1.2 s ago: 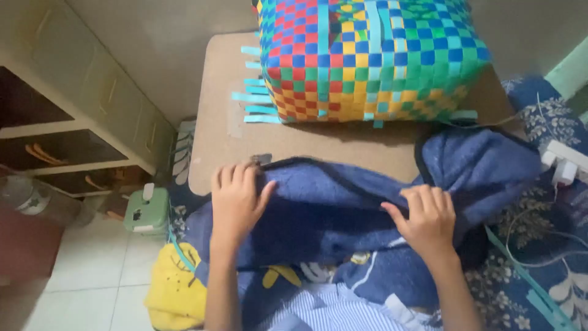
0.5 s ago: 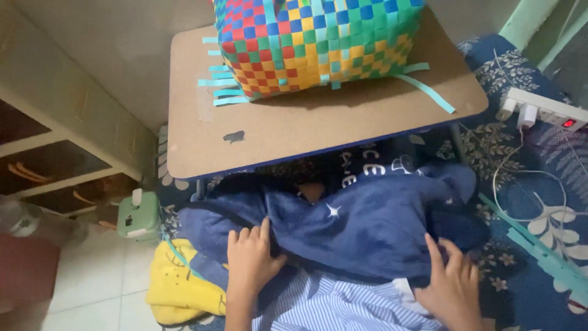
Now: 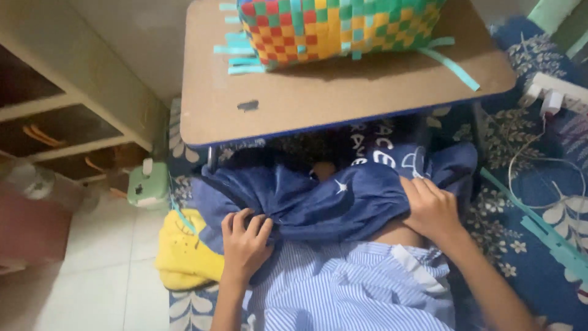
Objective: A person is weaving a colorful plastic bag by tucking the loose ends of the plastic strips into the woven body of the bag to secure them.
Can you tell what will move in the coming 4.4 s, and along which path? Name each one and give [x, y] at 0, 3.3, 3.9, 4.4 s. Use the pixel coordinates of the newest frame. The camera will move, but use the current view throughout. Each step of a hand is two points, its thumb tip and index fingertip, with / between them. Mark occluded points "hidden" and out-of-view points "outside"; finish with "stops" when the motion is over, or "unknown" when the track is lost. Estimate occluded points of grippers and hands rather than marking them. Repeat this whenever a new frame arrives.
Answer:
navy blue fleece garment: [331, 202] [164, 301] [143, 258] [143, 258]
small pink cloth with red hearts: hidden [251, 194] [229, 204] [176, 258]
left hand: [265, 233]/[267, 216] [181, 274]/[168, 263] [247, 225]/[241, 218] [179, 265]/[171, 257]
right hand: [400, 202]/[403, 174] [276, 201]/[270, 182] [376, 176]/[378, 155] [360, 161]/[367, 151]

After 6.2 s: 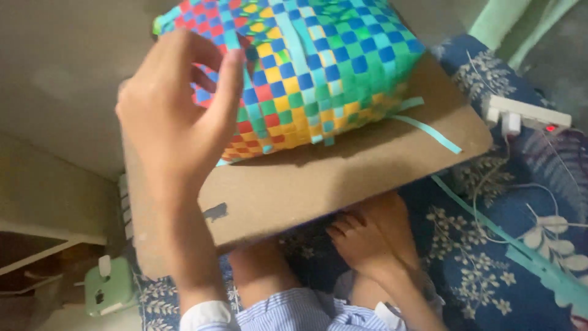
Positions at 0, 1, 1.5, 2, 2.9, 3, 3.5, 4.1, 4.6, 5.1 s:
colorful woven plastic bag: [299, 69] [299, 69] [299, 69] [299, 69] [299, 69] [299, 69] [299, 69] [299, 69] [299, 69] [309, 55]
left hand: [234, 53]/[217, 66] [192, 50]/[179, 71] [186, 50]/[172, 74] [178, 51]/[166, 71] [207, 43]/[193, 64] [209, 44]/[195, 62] [197, 41]/[186, 62] [257, 80]/[253, 46] [259, 79]/[265, 64] [263, 69]/[257, 52]
right hand: [335, 241]/[331, 228] [319, 296]/[314, 284] unknown

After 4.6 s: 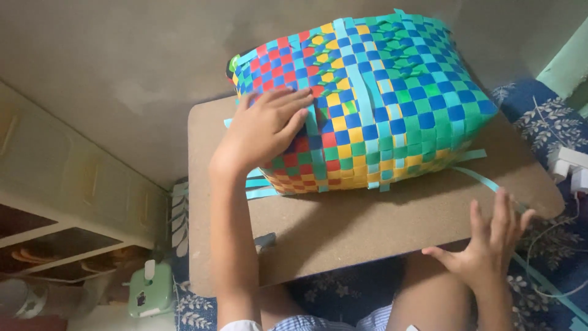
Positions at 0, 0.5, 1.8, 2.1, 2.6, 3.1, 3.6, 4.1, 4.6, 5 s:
colorful woven plastic bag: [363, 106] [360, 102] [351, 98] [350, 99] [353, 98] [357, 93] [357, 94] [367, 95] [361, 99] [368, 81]
left hand: [304, 112]/[310, 95] [308, 101]/[303, 84] [326, 115]/[306, 79] [327, 118]/[311, 97] [309, 127]/[300, 90] [306, 151]/[300, 120] [306, 150]/[302, 118] [304, 151]/[301, 117] [296, 156]/[291, 122] [289, 157]/[283, 114]
right hand: [422, 252]/[473, 199] [408, 234]/[417, 201] [357, 143]/[356, 114] [357, 146]/[355, 113] [361, 146]/[358, 117] [373, 141]/[377, 108] [375, 137]/[379, 105] [375, 139]/[381, 105] [370, 139]/[375, 107] [372, 132]/[380, 95]

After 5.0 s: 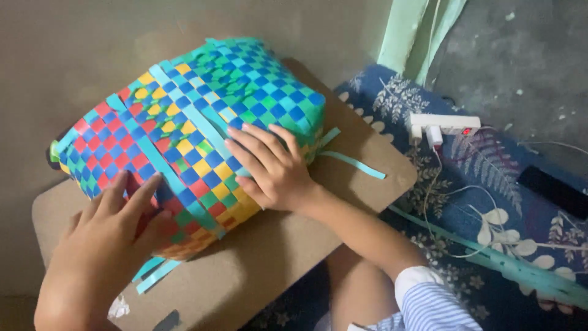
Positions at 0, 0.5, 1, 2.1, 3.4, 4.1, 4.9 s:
colorful woven plastic bag: [193, 140] [218, 144] [216, 145] [209, 147] stops
left hand: [172, 224]/[151, 182] [187, 217]/[173, 182] [183, 214]/[170, 181] [184, 207]/[161, 180] stops
right hand: [236, 174]/[229, 140] [250, 173]/[245, 145] [251, 177]/[246, 152] [266, 205]/[238, 150] [287, 203]/[248, 153] [290, 199]/[246, 163] [272, 207]/[245, 156]

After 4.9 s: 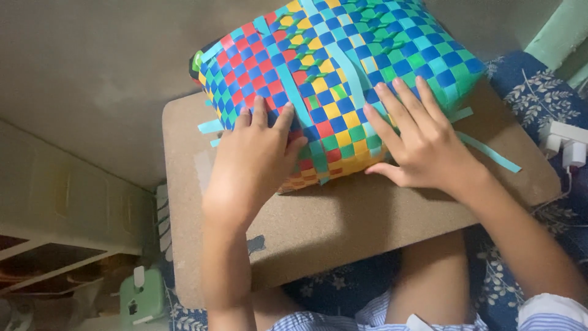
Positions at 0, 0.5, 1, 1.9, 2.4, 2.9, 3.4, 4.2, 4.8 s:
colorful woven plastic bag: [338, 85] [338, 83] [339, 89] [336, 86] [339, 86] [334, 83] [334, 90] [335, 89] [310, 6]
left hand: [298, 137]/[284, 106] [298, 134]/[284, 104] [298, 138]/[286, 112] [299, 137]/[287, 109] [297, 136]/[285, 107] [297, 133]/[284, 107] [299, 132]/[283, 107] [303, 167]/[286, 91] [289, 39]/[250, 5]
right hand: [371, 167]/[368, 105] [367, 166]/[366, 104] [359, 105]/[344, 72] [370, 125]/[353, 106] [366, 149]/[378, 68] [377, 157]/[353, 57] [370, 165]/[364, 104] [389, 168]/[386, 168] [349, 41]/outside

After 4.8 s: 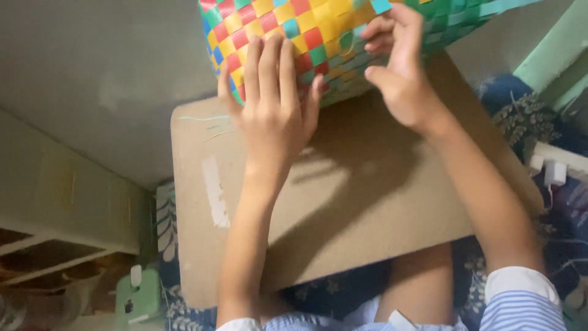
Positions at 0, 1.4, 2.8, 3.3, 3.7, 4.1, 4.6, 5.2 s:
colorful woven plastic bag: [340, 41] [345, 38] [344, 45] [347, 43] [343, 51] [342, 50] [354, 41] [330, 45]
left hand: [317, 71]/[285, 39] [305, 84]/[291, 30] [300, 68]/[275, 43] [314, 70]/[283, 44] [307, 64]/[284, 41] [304, 66]/[281, 42] [306, 71]/[285, 46] [300, 54]/[280, 43]
right hand: [373, 75]/[386, 11] [369, 76]/[354, 51] [413, 318]/[438, 284] [435, 232]/[423, 222] [429, 131]/[412, 123] [420, 146]/[419, 124] [386, 309]/[359, 265] [377, 276]/[367, 236]

